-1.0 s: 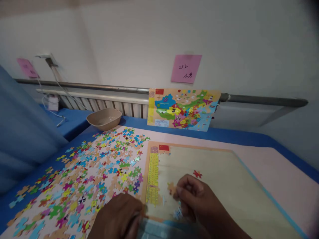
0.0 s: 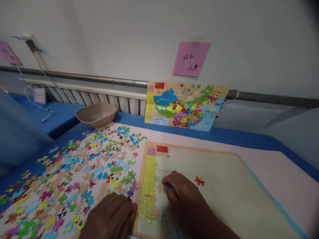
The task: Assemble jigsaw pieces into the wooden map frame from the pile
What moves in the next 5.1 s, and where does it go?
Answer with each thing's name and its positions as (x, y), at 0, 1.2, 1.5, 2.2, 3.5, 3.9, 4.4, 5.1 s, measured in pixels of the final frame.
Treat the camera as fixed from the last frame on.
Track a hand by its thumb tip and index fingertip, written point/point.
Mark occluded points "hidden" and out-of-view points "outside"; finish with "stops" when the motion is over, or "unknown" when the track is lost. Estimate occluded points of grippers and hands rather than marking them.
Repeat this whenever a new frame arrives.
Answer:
left hand: (129, 209)/(134, 214) (138, 217)/(140, 215) (138, 217)/(140, 216) (136, 215)/(140, 213) (139, 219)/(142, 215) (140, 217)/(142, 216) (140, 217)/(142, 216) (137, 217)/(142, 218)
right hand: (168, 185)/(164, 190) (168, 193)/(162, 189) (167, 193)/(161, 188) (167, 193)/(160, 188) (171, 197)/(155, 194) (171, 197)/(156, 194) (166, 186)/(163, 191) (163, 190)/(162, 191)

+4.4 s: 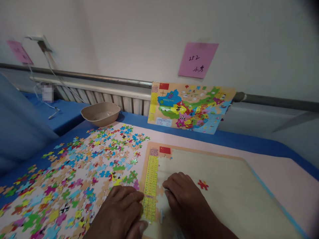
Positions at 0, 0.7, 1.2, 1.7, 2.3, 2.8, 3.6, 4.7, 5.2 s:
left hand: (141, 217)/(143, 217) (138, 217)/(143, 219) (116, 201)/(123, 202) (115, 201)/(118, 205) (107, 200)/(111, 204) (104, 200)/(109, 200) (107, 203)/(113, 203) unknown
right hand: (168, 188)/(165, 193) (165, 192)/(163, 193) (169, 179)/(167, 185) (172, 181)/(172, 190) (179, 206)/(177, 211) (184, 208)/(177, 207) (182, 208)/(179, 216) (172, 214)/(174, 223) (175, 222)/(174, 229)

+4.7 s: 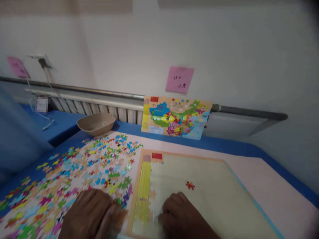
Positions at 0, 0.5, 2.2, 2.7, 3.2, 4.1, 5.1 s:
tan jigsaw piece: (166, 206) (166, 206) (166, 206) (166, 206) (166, 206) (166, 206) (175, 185)
right hand: (164, 216)/(165, 224) (167, 223)/(165, 228) (169, 202)/(171, 203) (169, 205)/(170, 202) (174, 206)/(170, 207) (175, 210)/(165, 204) (177, 189)/(174, 182)

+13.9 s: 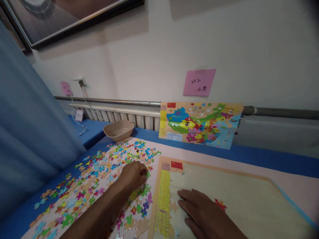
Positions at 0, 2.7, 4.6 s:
left hand: (141, 177)/(145, 177) (165, 207)/(160, 206) (167, 208)/(160, 208)
right hand: (191, 216)/(177, 205) (170, 211)/(171, 210) (169, 212)/(169, 205)

